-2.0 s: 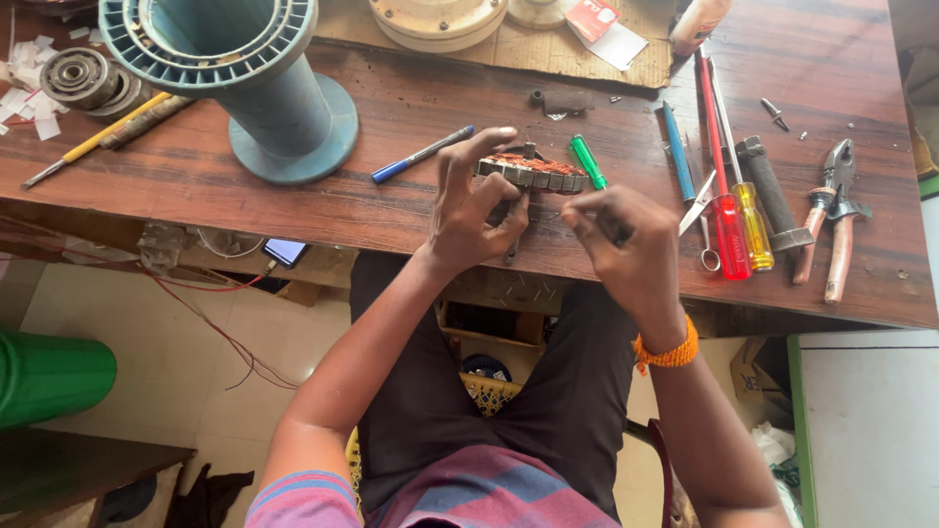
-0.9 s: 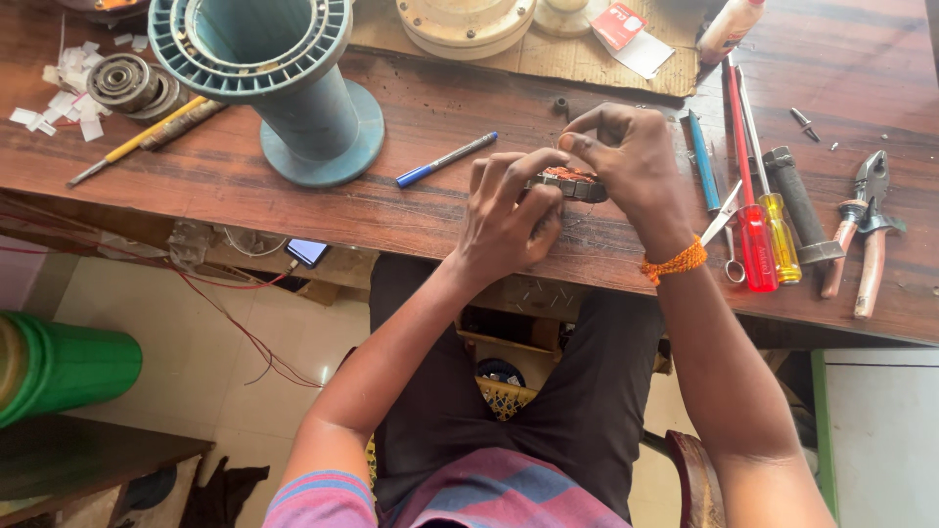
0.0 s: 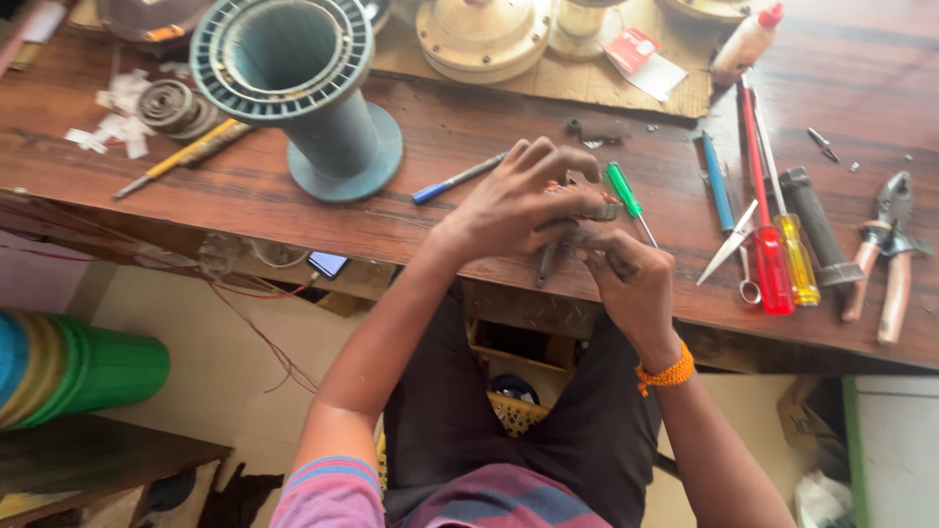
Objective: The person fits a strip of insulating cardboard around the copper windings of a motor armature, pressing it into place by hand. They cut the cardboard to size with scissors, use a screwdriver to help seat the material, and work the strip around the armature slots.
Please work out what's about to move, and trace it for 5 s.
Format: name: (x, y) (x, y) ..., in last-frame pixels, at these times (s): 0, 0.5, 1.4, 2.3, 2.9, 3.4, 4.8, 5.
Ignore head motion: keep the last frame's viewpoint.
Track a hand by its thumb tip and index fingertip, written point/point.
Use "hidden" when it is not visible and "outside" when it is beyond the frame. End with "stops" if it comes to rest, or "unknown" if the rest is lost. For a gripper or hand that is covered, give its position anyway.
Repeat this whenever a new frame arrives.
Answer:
left hand: (571, 230)/(593, 205) (570, 226)/(563, 228) (571, 230)/(567, 202) (569, 236)/(576, 237) (566, 224)/(550, 224) (583, 230)/(582, 182) (565, 231)/(558, 227) (568, 224)/(562, 215)
right hand: (584, 251)/(588, 247) (605, 257)/(611, 250) (604, 180)/(608, 177) (575, 253)/(586, 261) (583, 167)/(589, 166) (623, 192)/(625, 183) (575, 180)/(584, 179) (579, 169)/(580, 166)

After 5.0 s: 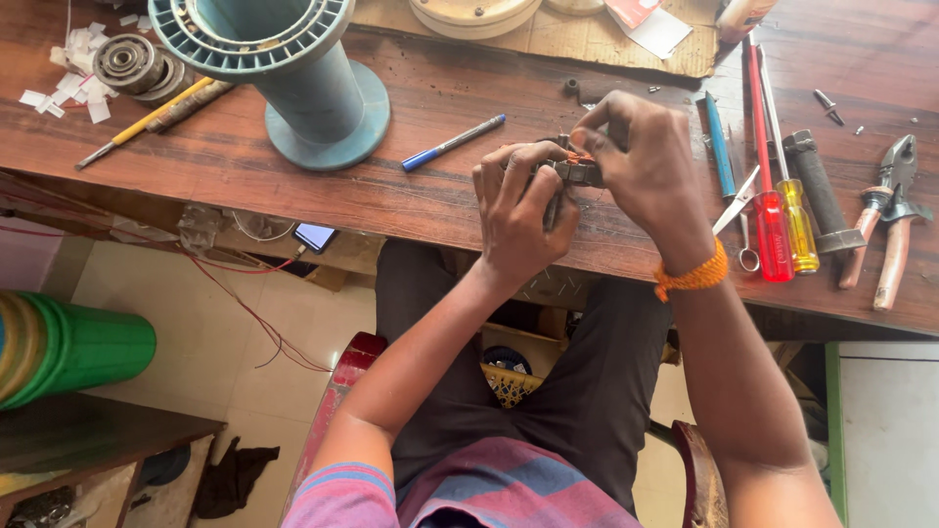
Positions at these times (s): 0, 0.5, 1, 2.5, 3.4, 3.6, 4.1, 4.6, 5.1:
left hand: (566, 191)/(560, 181) (582, 198)/(596, 140) (578, 213)/(580, 207) (569, 191)/(597, 185) (556, 194)/(555, 178) (561, 188)/(549, 192) (565, 196)/(559, 194) (583, 197)/(575, 171) (578, 196)/(607, 154)
right hand: (578, 131)/(580, 129) (614, 182)/(626, 177) (585, 237)/(593, 235) (579, 236)/(577, 230) (571, 131)/(578, 123) (575, 128)/(578, 122) (595, 129)/(605, 125) (585, 123)/(587, 122) (600, 204)/(609, 197)

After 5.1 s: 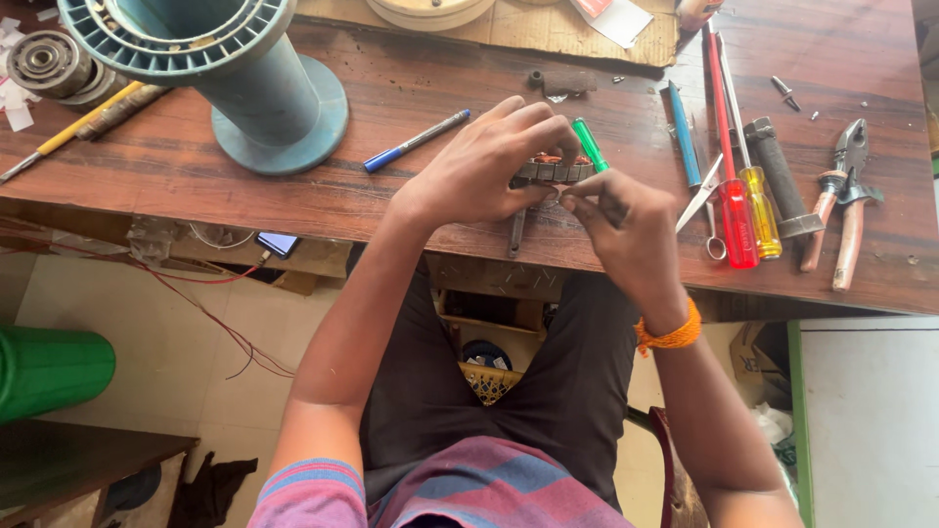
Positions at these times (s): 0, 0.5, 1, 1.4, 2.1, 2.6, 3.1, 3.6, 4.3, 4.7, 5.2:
left hand: (547, 193)/(574, 149) (543, 200)/(531, 198) (533, 189)/(521, 183) (549, 192)/(551, 143) (549, 200)/(550, 200) (535, 189)/(521, 188) (544, 195)/(529, 183) (526, 195)/(546, 156) (538, 210)/(550, 208) (538, 185)/(519, 190) (539, 191)/(533, 182)
right hand: (569, 199)/(577, 192) (573, 223)/(579, 217) (547, 131)/(547, 121) (578, 143)/(586, 131) (555, 237)/(559, 232) (551, 140)/(561, 136) (547, 123)/(545, 116) (568, 198)/(575, 191) (546, 266)/(551, 258) (557, 137)/(560, 130) (554, 134)/(554, 129)

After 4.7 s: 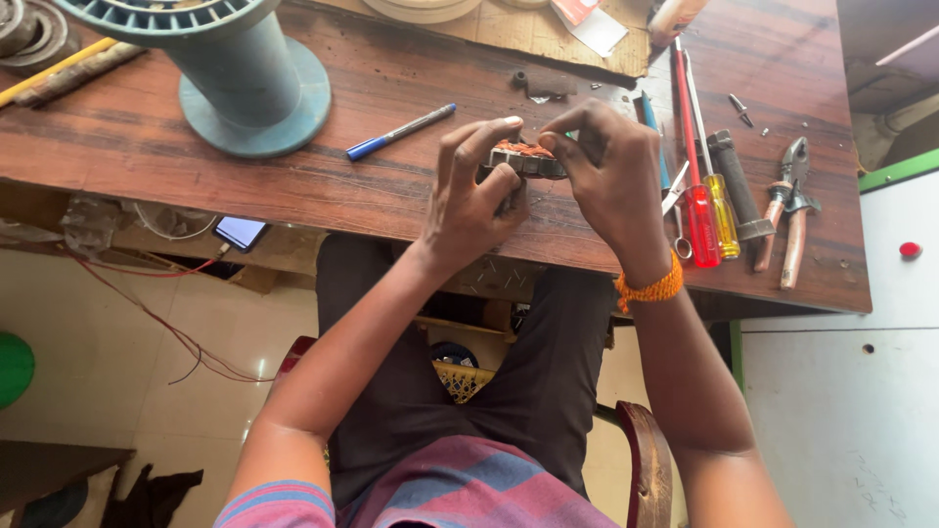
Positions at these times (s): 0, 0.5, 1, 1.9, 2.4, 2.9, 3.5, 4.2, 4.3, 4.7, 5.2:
left hand: (522, 181)/(505, 184) (523, 187)/(520, 177) (535, 188)/(524, 161) (519, 178)/(502, 182) (521, 186)/(524, 152) (522, 191)/(539, 149) (530, 193)/(516, 195) (521, 187)/(514, 180) (524, 193)/(518, 181) (513, 196)/(518, 163) (528, 192)/(527, 159)
right hand: (545, 134)/(548, 127) (540, 132)/(539, 128) (558, 199)/(559, 186) (532, 137)/(538, 131) (563, 150)/(566, 139) (556, 193)/(555, 185) (566, 226)/(565, 219) (530, 130)/(530, 121) (536, 122)/(534, 116) (562, 175)/(572, 169) (535, 207)/(540, 203)

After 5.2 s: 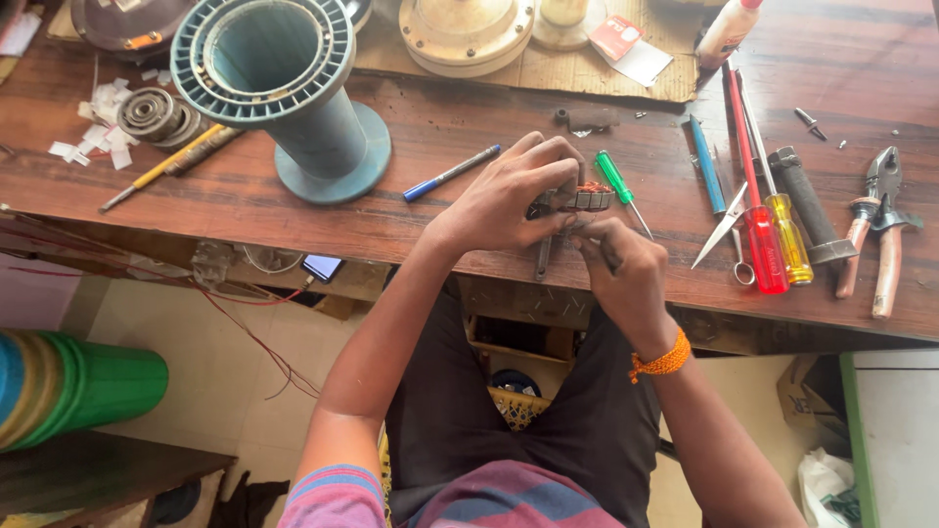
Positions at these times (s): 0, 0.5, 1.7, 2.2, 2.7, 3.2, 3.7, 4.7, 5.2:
motor armature with copper windings: (566, 198) (569, 194) (538, 193) (554, 190) (571, 199) (567, 194) (565, 197) (568, 200) (559, 196)
left hand: (568, 223)/(565, 192) (557, 226)/(585, 218) (565, 222)/(557, 229) (565, 224)/(564, 218) (570, 218)/(586, 169) (562, 218)/(582, 199) (562, 219)/(588, 198) (567, 224)/(592, 206) (559, 232)/(574, 232)
right hand: (578, 236)/(583, 232) (563, 246)/(571, 239) (566, 169)/(572, 166) (581, 168)/(586, 163) (582, 226)/(588, 213) (584, 237)/(579, 222) (579, 244)/(580, 227) (584, 249)/(586, 233) (587, 247)/(585, 231)

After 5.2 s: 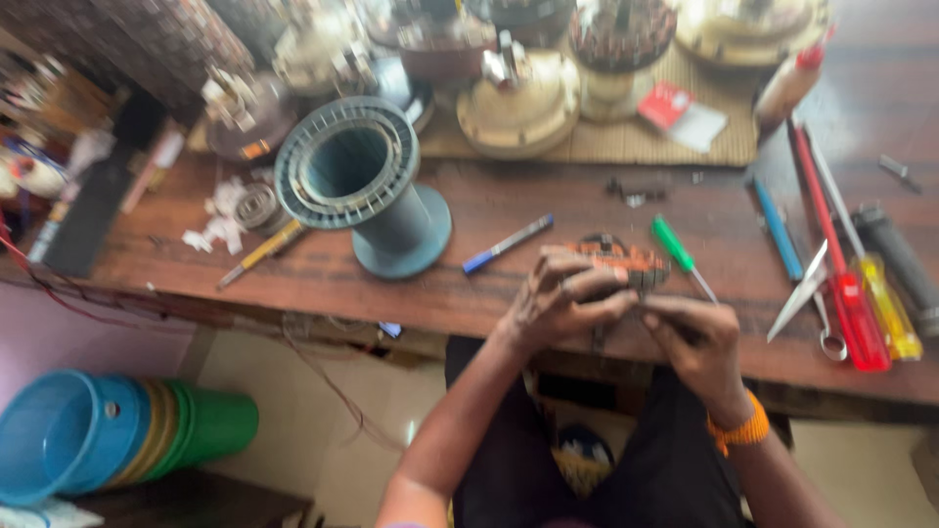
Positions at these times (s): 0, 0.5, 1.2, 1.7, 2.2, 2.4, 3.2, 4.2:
left hand: (616, 301)/(631, 303) (616, 296)/(597, 303) (636, 309)/(615, 297) (620, 301)/(619, 280) (615, 302)/(596, 302) (611, 291)/(596, 293) (627, 300)/(617, 280) (631, 296)/(626, 279)
right hand: (648, 314)/(645, 298) (654, 318)/(661, 306) (665, 244)/(668, 236) (647, 307)/(649, 299) (659, 314)/(664, 307) (636, 270)/(646, 264) (655, 306)/(663, 297) (694, 291)/(681, 282)

